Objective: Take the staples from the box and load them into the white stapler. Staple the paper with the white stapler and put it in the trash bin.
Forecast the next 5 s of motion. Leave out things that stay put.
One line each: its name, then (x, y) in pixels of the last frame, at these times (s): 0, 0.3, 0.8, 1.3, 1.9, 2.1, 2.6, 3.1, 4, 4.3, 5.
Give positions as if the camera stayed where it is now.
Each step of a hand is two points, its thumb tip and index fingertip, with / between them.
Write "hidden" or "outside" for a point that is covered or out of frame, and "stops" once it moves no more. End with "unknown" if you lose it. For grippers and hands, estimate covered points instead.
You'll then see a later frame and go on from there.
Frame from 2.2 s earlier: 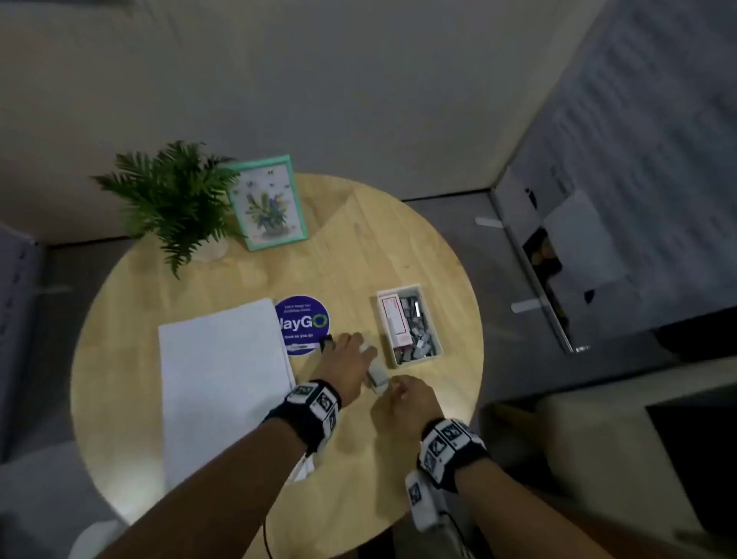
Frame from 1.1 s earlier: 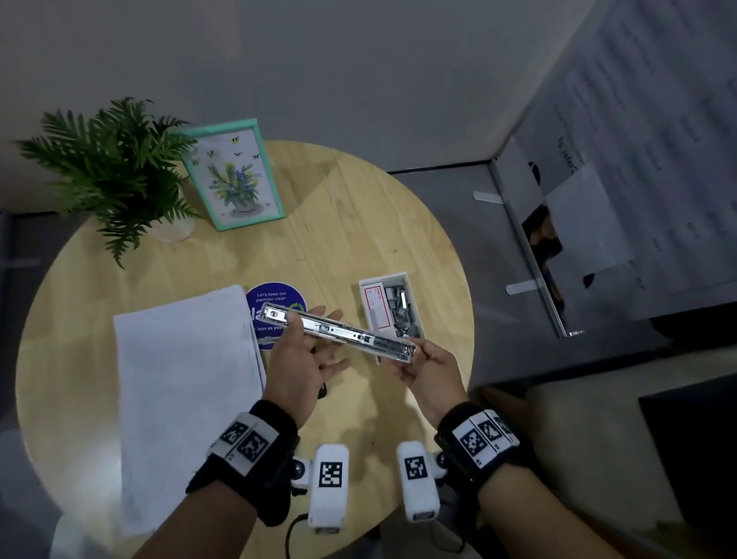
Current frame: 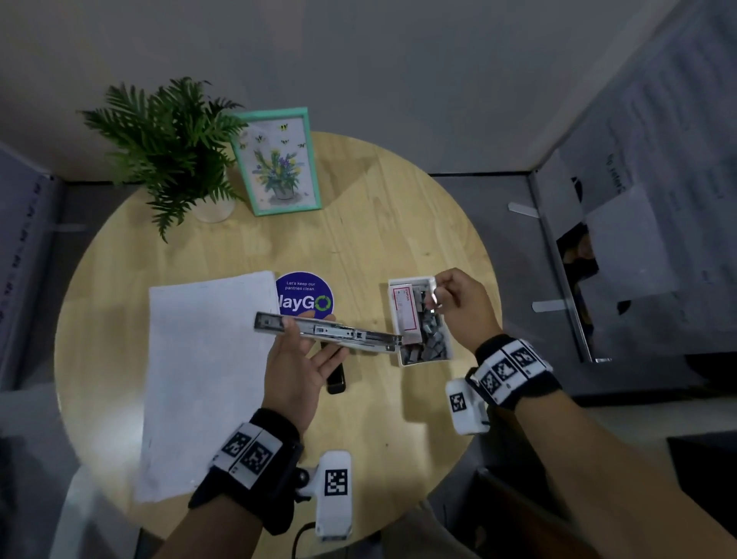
white stapler: (326, 332) (328, 323) (319, 327) (314, 326) (312, 327) (312, 327) (314, 322) (321, 323) (330, 386) (302, 385) (308, 368)
white paper sheets: (207, 380) (207, 380) (207, 380) (207, 380) (207, 380) (207, 380) (207, 380) (207, 380) (207, 380) (207, 380) (166, 382)
short staple strip: (435, 297) (396, 314) (379, 324) (372, 325) hidden hidden hidden hidden hidden hidden hidden
left hand: (290, 315)/(313, 311) (290, 306)/(318, 302) (277, 315)/(307, 309) (276, 315)/(308, 308) (272, 317)/(306, 307) (268, 319)/(303, 308) (264, 318)/(299, 306) (273, 314)/(305, 306) (312, 383)/(331, 338) (195, 428)/(152, 414) (98, 434)/(99, 435)
right hand: (442, 291)/(433, 291) (407, 315)/(398, 318) (392, 317)/(383, 322) (384, 318)/(379, 323) (374, 324)/(384, 319) (377, 324)/(388, 318) (398, 314)/(399, 307) (406, 314)/(401, 312) (314, 356)/(307, 378) (277, 399)/(284, 394) (282, 379)/(294, 370)

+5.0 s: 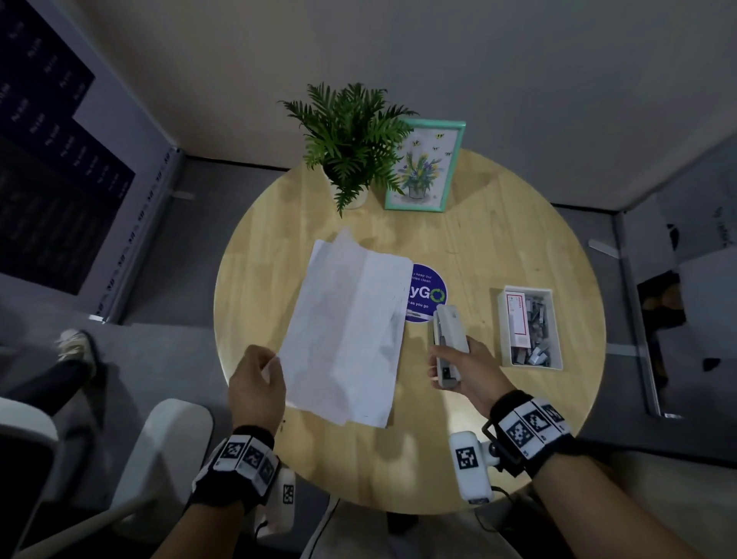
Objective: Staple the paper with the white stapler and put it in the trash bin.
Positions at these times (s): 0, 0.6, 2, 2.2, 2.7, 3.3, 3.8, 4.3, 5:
white stapler: (449, 343) (500, 243) (574, 219) (572, 224) (608, 295) (599, 311) (603, 306) (496, 327) (478, 341)
white paper sheets: (342, 328) (433, 348) (462, 364) (464, 362) (490, 325) (542, 334) (526, 334) (349, 292) (49, 290)
left hand: (273, 361)/(272, 361) (391, 267)/(384, 272) (474, 314)/(469, 310) (471, 323)/(484, 320) (429, 312)/(460, 295) (488, 361)/(516, 348) (461, 348)/(474, 293) (293, 332)/(287, 362) (46, 360)/(47, 394)
right hand: (427, 348)/(432, 344) (466, 258)/(467, 242) (564, 181)/(561, 211) (556, 191)/(557, 213) (608, 252)/(596, 261) (546, 317)/(556, 287) (554, 303)/(561, 279) (488, 318)/(500, 331) (332, 311)/(348, 278)

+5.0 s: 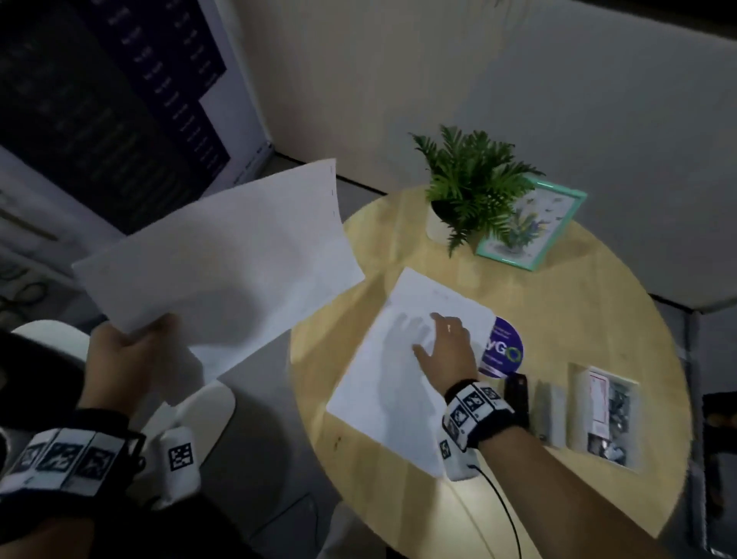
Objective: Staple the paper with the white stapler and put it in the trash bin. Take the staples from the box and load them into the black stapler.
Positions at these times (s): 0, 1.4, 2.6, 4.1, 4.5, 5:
black stapler: (517, 399) (517, 399) (527, 425) (531, 422) (535, 423) (541, 413)
left hand: (181, 327)/(177, 359) (257, 324)/(258, 317) (518, 410)/(531, 410) (529, 403)/(528, 403) (530, 402)/(532, 402) (532, 389)/(530, 390)
right hand: (417, 345)/(437, 315) (374, 378)/(387, 331) (590, 495)/(578, 480) (620, 452)/(618, 459) (598, 447)/(615, 442) (634, 444)/(641, 443)

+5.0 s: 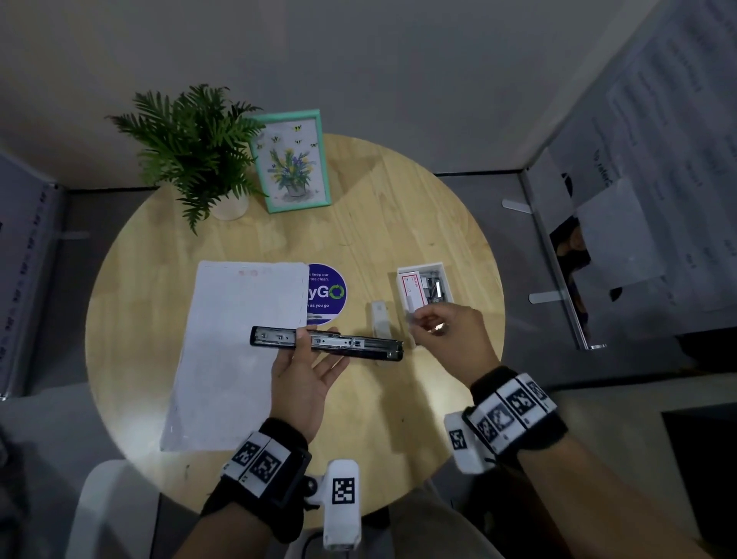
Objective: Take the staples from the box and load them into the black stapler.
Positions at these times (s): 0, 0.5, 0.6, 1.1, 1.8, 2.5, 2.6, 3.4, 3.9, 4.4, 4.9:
black stapler: (327, 343) (329, 337) (328, 339) (317, 349) (312, 352) (313, 348) (313, 347) (313, 350) stops
silver staple strip: (412, 319) (386, 332) (381, 334) (361, 348) hidden hidden hidden hidden hidden hidden hidden
left hand: (301, 329)/(317, 326) (298, 325)/(319, 321) (298, 326)/(318, 324) (289, 337)/(310, 336) (289, 340)/(308, 340) (291, 336)/(308, 336) (291, 335)/(308, 335) (292, 336)/(308, 336) (295, 336)/(311, 333) stops
right hand: (409, 327)/(410, 323) (389, 340)/(383, 331) (388, 341)/(382, 334) (389, 366)/(376, 351) (456, 322)/(441, 316) (441, 325)/(441, 323) (442, 325)/(442, 326) (441, 323)/(441, 329) (444, 330)/(443, 321) (441, 328)/(445, 321) (429, 322)/(441, 314)

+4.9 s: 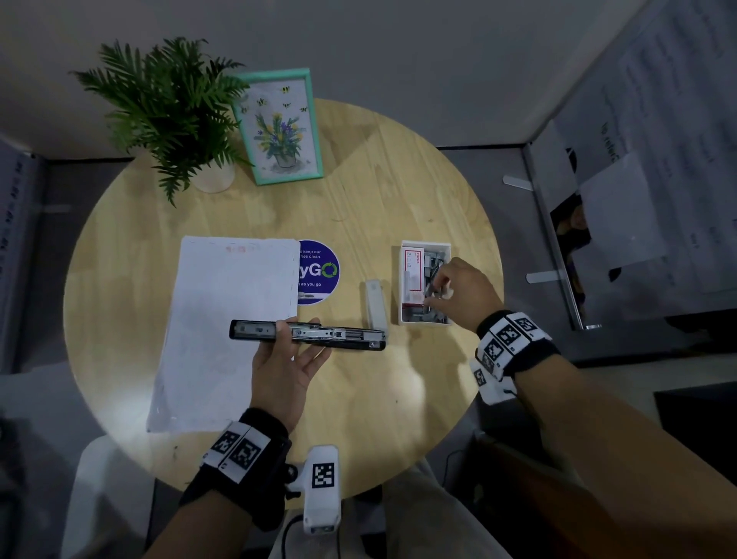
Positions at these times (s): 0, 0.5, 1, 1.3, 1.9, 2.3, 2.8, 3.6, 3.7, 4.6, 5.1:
black stapler: (307, 334) (308, 313) (302, 319) (304, 316) (305, 309) (306, 305) (307, 302) (309, 304) (309, 305) (306, 317) (305, 313)
silver staple strip: (433, 296) (410, 299) (383, 302) (364, 304) (402, 297) (391, 290) hidden hidden hidden hidden hidden
left hand: (284, 322)/(300, 318) (280, 306)/(304, 297) (276, 312)/(298, 301) (278, 309)/(300, 301) (276, 303)/(298, 296) (274, 298)/(299, 290) (276, 294)/(301, 286) (280, 294)/(303, 287) (280, 294)/(302, 287) (277, 309)/(301, 302) (276, 304)/(299, 298)
right hand: (425, 303)/(438, 294) (353, 316)/(377, 317) (351, 317)/(374, 318) (350, 312)/(375, 312) (374, 306)/(380, 293) (355, 296)/(351, 290) (356, 293)/(353, 294) (361, 296)/(359, 297) (359, 295)/(357, 296) (358, 308)/(352, 306) (362, 303)/(355, 303)

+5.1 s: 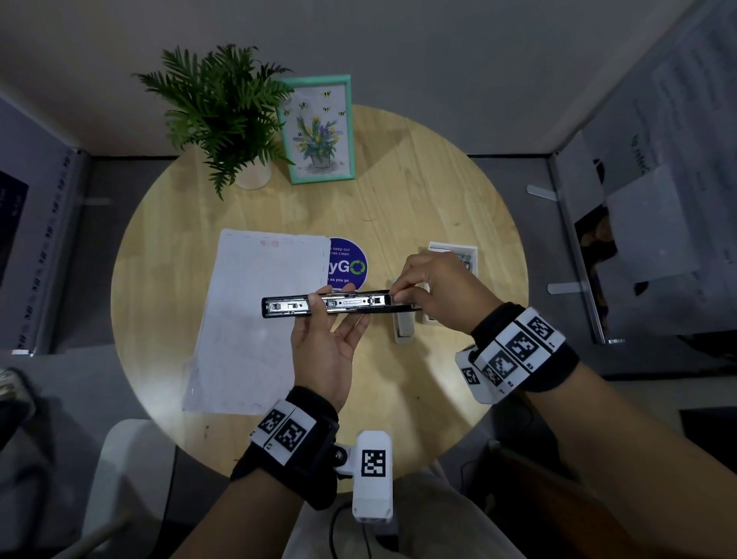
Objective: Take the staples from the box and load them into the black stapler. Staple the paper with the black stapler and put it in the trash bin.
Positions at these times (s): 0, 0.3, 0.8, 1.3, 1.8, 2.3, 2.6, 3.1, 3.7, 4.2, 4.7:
black stapler: (341, 303) (342, 302) (343, 298) (341, 300) (343, 296) (344, 293) (345, 293) (361, 300) (347, 348) (360, 323) (398, 141)
white paper sheets with red mark: (257, 322) (257, 322) (257, 322) (257, 322) (257, 322) (257, 322) (257, 322) (257, 322) (257, 322) (263, 315) (284, 271)
left hand: (315, 293)/(336, 288) (316, 293)/(337, 288) (319, 289)/(339, 284) (318, 289)/(338, 286) (309, 288)/(333, 282) (310, 284)/(334, 278) (311, 282)/(330, 274) (341, 301)/(336, 269) (254, 344)/(245, 319) (211, 378)/(195, 378) (216, 240)/(227, 218)
right hand: (396, 296)/(389, 297) (398, 294)/(397, 296) (399, 290)/(397, 293) (389, 292)/(389, 290) (412, 259)/(406, 259) (431, 282)/(416, 276) (425, 278)/(402, 281) (395, 295)/(374, 293) (335, 371)/(353, 363) (344, 330)/(356, 331) (370, 140)/(373, 127)

